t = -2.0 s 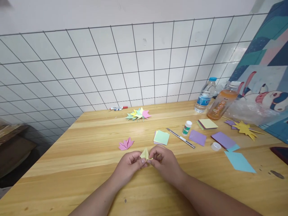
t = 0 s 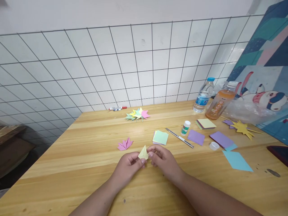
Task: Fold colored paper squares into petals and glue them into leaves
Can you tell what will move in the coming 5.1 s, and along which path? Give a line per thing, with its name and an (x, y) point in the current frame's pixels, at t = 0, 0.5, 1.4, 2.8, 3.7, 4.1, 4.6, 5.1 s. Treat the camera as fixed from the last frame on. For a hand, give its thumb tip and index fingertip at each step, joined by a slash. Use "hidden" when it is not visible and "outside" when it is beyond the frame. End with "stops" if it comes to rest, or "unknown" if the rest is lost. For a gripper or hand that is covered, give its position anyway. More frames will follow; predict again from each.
pale yellow folded paper petal: (144, 154) (144, 154) (145, 155) (147, 160) (145, 158) (143, 157) (143, 158) (144, 160)
left hand: (146, 159)/(145, 165) (147, 160)/(146, 166) (147, 161)/(145, 168) (145, 159)/(145, 165) (144, 155)/(146, 157) (142, 153)/(145, 151) (143, 154)/(146, 153) (145, 157)/(146, 156)
right hand: (149, 153)/(148, 155) (149, 155)/(150, 157) (148, 158)/(151, 160) (151, 153)/(146, 155) (152, 154)/(148, 153) (155, 156)/(143, 152) (149, 156)/(145, 158) (150, 158)/(146, 155)

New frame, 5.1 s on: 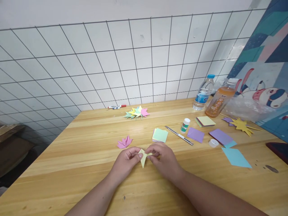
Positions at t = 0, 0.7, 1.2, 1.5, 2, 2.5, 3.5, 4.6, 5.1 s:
pale yellow folded paper petal: (143, 157) (143, 158) (142, 157) (144, 158) (143, 157) (146, 152) (147, 158) (156, 145) (156, 145)
pink folded paper petal: (125, 142) (125, 142) (125, 142) (125, 142) (125, 142) (125, 142) (125, 142) (125, 142) (135, 154)
left hand: (144, 154)/(146, 153) (147, 159)/(148, 152) (147, 160)/(146, 146) (145, 156)/(145, 146) (144, 154)/(143, 144) (147, 158)/(147, 154) (147, 157)/(147, 163) (118, 144)/(124, 134) (132, 152)/(138, 148)
right hand: (150, 156)/(146, 153) (150, 158)/(146, 157) (147, 157)/(147, 158) (147, 156)/(146, 156) (147, 156)/(147, 155) (150, 152)/(151, 156) (147, 154)/(149, 158) (170, 131)/(170, 127) (180, 126)/(187, 121)

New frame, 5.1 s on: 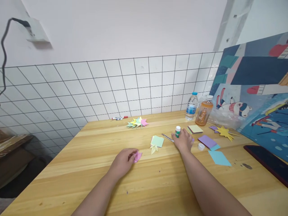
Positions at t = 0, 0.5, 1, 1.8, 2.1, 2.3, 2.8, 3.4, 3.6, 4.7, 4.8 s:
pink folded paper petal: (137, 157) (140, 162) (146, 162) (147, 159) stops
green and white glue stick: (178, 131) (159, 140) (152, 153) stops
left hand: (134, 156)/(139, 152) (138, 166)/(143, 157) (145, 164)/(148, 157) (149, 174)/(152, 169) (149, 175)/(152, 169) (149, 175)/(152, 169) (149, 175)/(151, 170) (146, 169)/(148, 172) (146, 169)/(149, 171) (146, 171)/(150, 169) (146, 171)/(150, 170)
right hand: (174, 133)/(180, 129) (159, 140)/(160, 136) (149, 153)/(153, 154) (148, 156)/(152, 155) (147, 156)/(151, 155) (147, 155)/(152, 154) (148, 154)/(151, 153) (149, 153)/(153, 154) (148, 156)/(152, 155) stops

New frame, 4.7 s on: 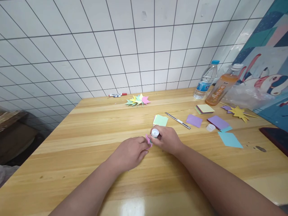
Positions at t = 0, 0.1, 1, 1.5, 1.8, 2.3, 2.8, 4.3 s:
pale yellow folded paper petal: hidden hidden (157, 128) (157, 128) (157, 128) (157, 128) (157, 133) (159, 142)
green and white glue stick: (154, 134) (154, 134) (169, 111) (180, 109) (180, 111) (177, 118) stops
right hand: (149, 136)/(154, 136) (149, 136)/(154, 136) (168, 115)/(170, 109) (179, 113)/(180, 109) (179, 115)/(181, 111) (166, 121)/(162, 119) (159, 129)/(153, 128) (165, 138)/(163, 139)

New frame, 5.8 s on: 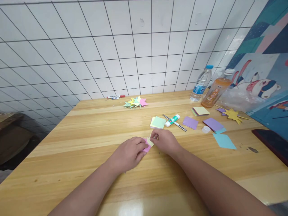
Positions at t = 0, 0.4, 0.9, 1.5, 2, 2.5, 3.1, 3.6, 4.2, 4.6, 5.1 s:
pale yellow folded paper petal: (150, 142) (150, 141) (150, 142) (149, 141) (149, 143) (150, 141) (151, 142) (146, 141) (146, 142) (147, 138) (129, 123)
pink folded paper petal: (147, 147) (147, 147) (147, 147) (147, 147) (147, 149) (147, 149) (142, 142) (140, 138) (138, 140) (140, 138) (123, 126)
left hand: (146, 150)/(149, 150) (146, 151)/(150, 150) (145, 150)/(149, 149) (147, 152)/(151, 150) (147, 152)/(150, 151) (146, 149)/(150, 149) (140, 139)/(140, 130) (143, 146)/(139, 126) (140, 141)/(141, 130) (139, 140)/(138, 128) (122, 124)/(118, 119)
right hand: (153, 139)/(152, 139) (152, 138)/(152, 139) (151, 139)/(152, 140) (151, 139)/(152, 139) (147, 137)/(152, 136) (147, 131)/(152, 132) (151, 144)/(153, 138) (150, 142)/(150, 141) (149, 147)/(142, 133) (148, 139)/(144, 131) (158, 130)/(157, 121)

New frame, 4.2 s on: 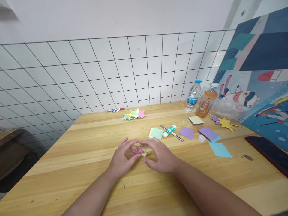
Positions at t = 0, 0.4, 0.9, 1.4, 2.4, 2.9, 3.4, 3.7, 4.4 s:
pale yellow folded paper petal: (145, 154) (146, 150) (129, 135) stops
pink folded paper petal: (137, 152) (139, 150) (123, 139) (122, 140) stops
light green paper square: (157, 133) (157, 133) (157, 133) (156, 133) (138, 153) (137, 150) (143, 142) (141, 145) (143, 144)
left hand: (139, 153)/(140, 141) (138, 152)/(138, 140) (122, 137)/(118, 131) (126, 138)/(126, 135) (132, 142)/(143, 145) (138, 147)/(138, 142) (138, 148)/(139, 142) (138, 147)/(140, 148) (141, 152)/(144, 150)
right hand: (148, 159)/(141, 145) (147, 150)/(143, 143) (157, 141)/(155, 132) (160, 138)/(159, 139) (147, 147)/(145, 149) (141, 158)/(139, 157) (145, 149)/(145, 149) (148, 154)/(140, 150) (145, 150)/(144, 151)

